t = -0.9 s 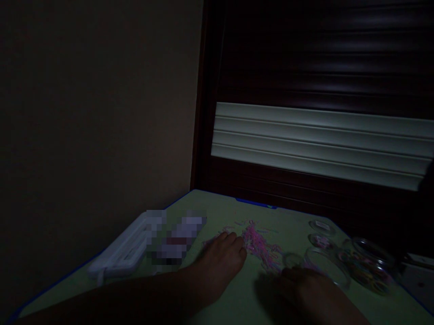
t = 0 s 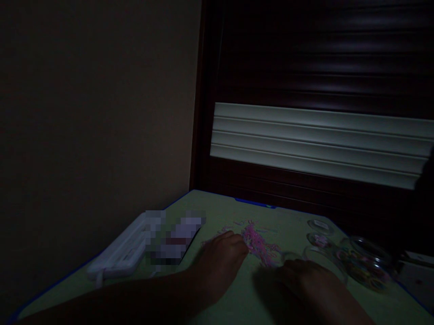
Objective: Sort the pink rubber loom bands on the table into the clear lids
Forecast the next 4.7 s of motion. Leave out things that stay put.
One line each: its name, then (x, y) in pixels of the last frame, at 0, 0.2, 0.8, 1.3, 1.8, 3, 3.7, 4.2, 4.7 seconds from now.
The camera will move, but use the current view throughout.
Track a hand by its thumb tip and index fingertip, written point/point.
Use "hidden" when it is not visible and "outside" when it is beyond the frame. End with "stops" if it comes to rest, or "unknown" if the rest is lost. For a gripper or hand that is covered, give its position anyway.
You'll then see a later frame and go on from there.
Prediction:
pink rubber loom band: hidden (249, 252) (267, 265) (268, 268) (267, 267) hidden hidden hidden hidden
left hand: (245, 254)/(247, 260) (249, 253)/(251, 255) (262, 268)/(261, 265) (266, 277)/(265, 275) (264, 276)/(265, 273) (261, 269)/(263, 269) (249, 249)/(250, 249) (242, 246)/(246, 251) (234, 251)/(238, 254)
right hand: (289, 284)/(278, 288) (291, 282)/(277, 283) (289, 280)/(275, 279) (290, 283)/(275, 282) (292, 283)/(276, 283) (324, 268)/(301, 248) (343, 270)/(323, 268) (321, 268)/(295, 247) (294, 284)/(276, 285)

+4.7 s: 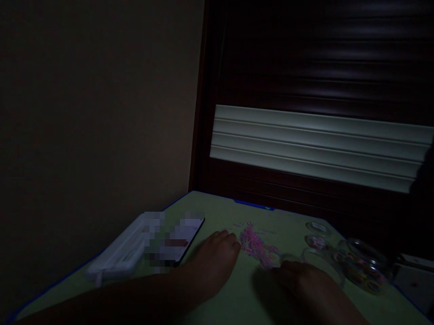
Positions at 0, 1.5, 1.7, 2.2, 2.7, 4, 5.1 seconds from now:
pink rubber loom band: hidden hidden hidden hidden (252, 255) (264, 270) (268, 266)
left hand: (233, 252)/(237, 256) (234, 263)/(236, 262) (235, 264)/(237, 264) (247, 260)/(247, 267) (253, 257)/(255, 258) (268, 271)/(266, 273) (262, 265)/(262, 268)
right hand: (293, 286)/(275, 287) (290, 293)/(275, 295) (289, 290)/(275, 294) (290, 288)/(275, 289) (288, 284)/(277, 286) (280, 284)/(273, 288) (290, 278)/(276, 282)

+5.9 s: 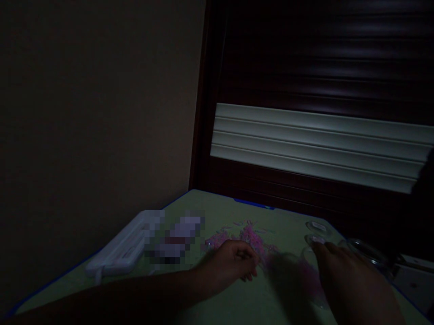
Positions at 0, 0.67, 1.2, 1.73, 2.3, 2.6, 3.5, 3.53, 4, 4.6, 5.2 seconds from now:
left hand: (259, 265)/(258, 266) (258, 266)/(258, 266) (259, 266)/(258, 267) (257, 269)/(259, 271) (238, 255)/(243, 260) (232, 252)/(234, 255) (231, 264)/(233, 263) (231, 265)/(233, 264) (232, 267)/(234, 266) (232, 267)/(234, 265) (244, 267)/(248, 269)
right hand: (335, 266)/(312, 252) (344, 270)/(325, 265) (339, 272)/(319, 268) (289, 288)/(279, 295) (283, 291)/(273, 297) (281, 292)/(274, 299) (279, 294)/(272, 298) (279, 294)/(273, 298) (278, 294)/(270, 297) (279, 298)/(271, 301) (291, 278)/(279, 282)

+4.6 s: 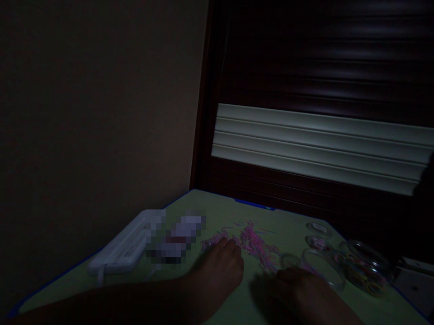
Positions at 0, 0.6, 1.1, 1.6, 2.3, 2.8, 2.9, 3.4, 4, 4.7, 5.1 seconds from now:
pink rubber loom band: hidden hidden (259, 259) (268, 272) (269, 267) hidden hidden hidden hidden hidden hidden
left hand: (233, 268)/(234, 266) (244, 268)/(248, 270) (254, 260)/(260, 263) (263, 272)/(270, 277) (262, 268)/(267, 271) (260, 263)/(265, 267) (259, 264)/(264, 267) (256, 261)/(261, 264) (254, 261)/(260, 267) (236, 248)/(239, 254) (232, 260)/(234, 254)
right hand: (279, 299)/(271, 302) (291, 279)/(279, 283) (286, 287)/(276, 289) (274, 291)/(272, 294) (290, 284)/(275, 286) (318, 271)/(297, 260) (333, 268)/(309, 252) (344, 270)/(325, 265) (340, 271)/(320, 266) (286, 287)/(275, 294) (282, 287)/(274, 294)

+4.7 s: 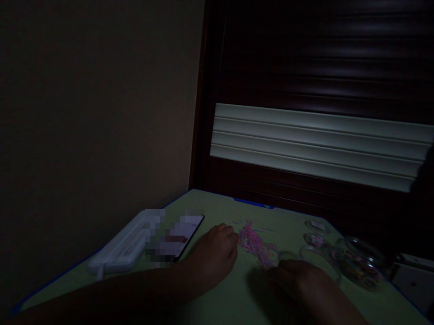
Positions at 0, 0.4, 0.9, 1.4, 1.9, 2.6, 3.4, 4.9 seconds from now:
left hand: (235, 246)/(237, 252) (230, 258)/(233, 252) (224, 253)/(232, 256) (226, 255)/(231, 257) (224, 259)/(230, 254) (226, 259)/(232, 252) (228, 262)/(234, 258) (234, 264)/(246, 257)

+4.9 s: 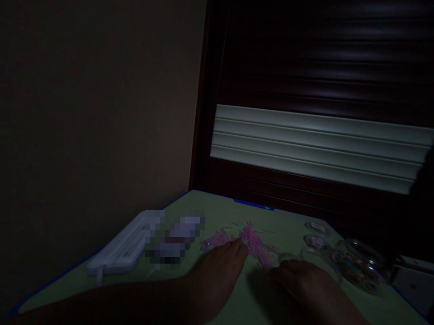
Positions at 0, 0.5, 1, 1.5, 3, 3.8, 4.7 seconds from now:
pink rubber loom band: hidden (251, 255) (263, 265) (264, 270) hidden hidden hidden
left hand: (234, 266)/(246, 259) (249, 254)/(252, 263) (258, 262)/(259, 269) (260, 270)/(262, 279) (259, 266)/(260, 274) stops
right hand: (285, 285)/(273, 287) (286, 281)/(275, 284) (284, 280)/(272, 281) (282, 287)/(270, 285) (312, 271)/(292, 262) (336, 266)/(313, 248) (338, 268)/(314, 257)

